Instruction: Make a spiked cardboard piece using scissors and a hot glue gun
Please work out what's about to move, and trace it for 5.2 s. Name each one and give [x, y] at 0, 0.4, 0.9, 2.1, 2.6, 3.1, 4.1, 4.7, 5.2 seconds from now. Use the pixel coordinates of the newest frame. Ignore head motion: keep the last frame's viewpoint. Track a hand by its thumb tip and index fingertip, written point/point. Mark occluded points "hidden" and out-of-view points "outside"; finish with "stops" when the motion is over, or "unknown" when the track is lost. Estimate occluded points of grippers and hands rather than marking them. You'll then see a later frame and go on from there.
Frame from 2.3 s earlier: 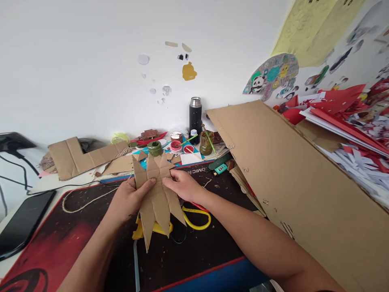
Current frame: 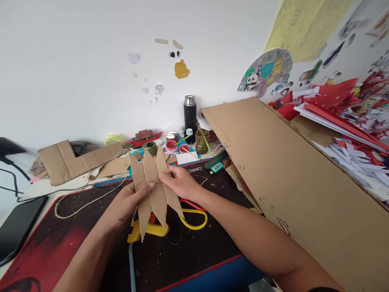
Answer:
spiked cardboard cutout: [151, 187] [148, 186] [151, 182] [151, 182] [144, 177] stops
left hand: [160, 182]/[160, 182] [157, 182]/[156, 179] [160, 182]/[157, 181] [155, 183]/[152, 187] [150, 180]/[147, 181] [152, 183]/[153, 182] [156, 182]/[152, 183] [152, 182]/[150, 183] [156, 187]/[153, 185]
right hand: [159, 176]/[159, 180] [155, 180]/[158, 185] [157, 179]/[169, 182] [157, 185]/[162, 186] [153, 185]/[154, 187] [153, 183]/[155, 185] [155, 181]/[158, 183] [153, 187]/[156, 189] [153, 180]/[155, 183]

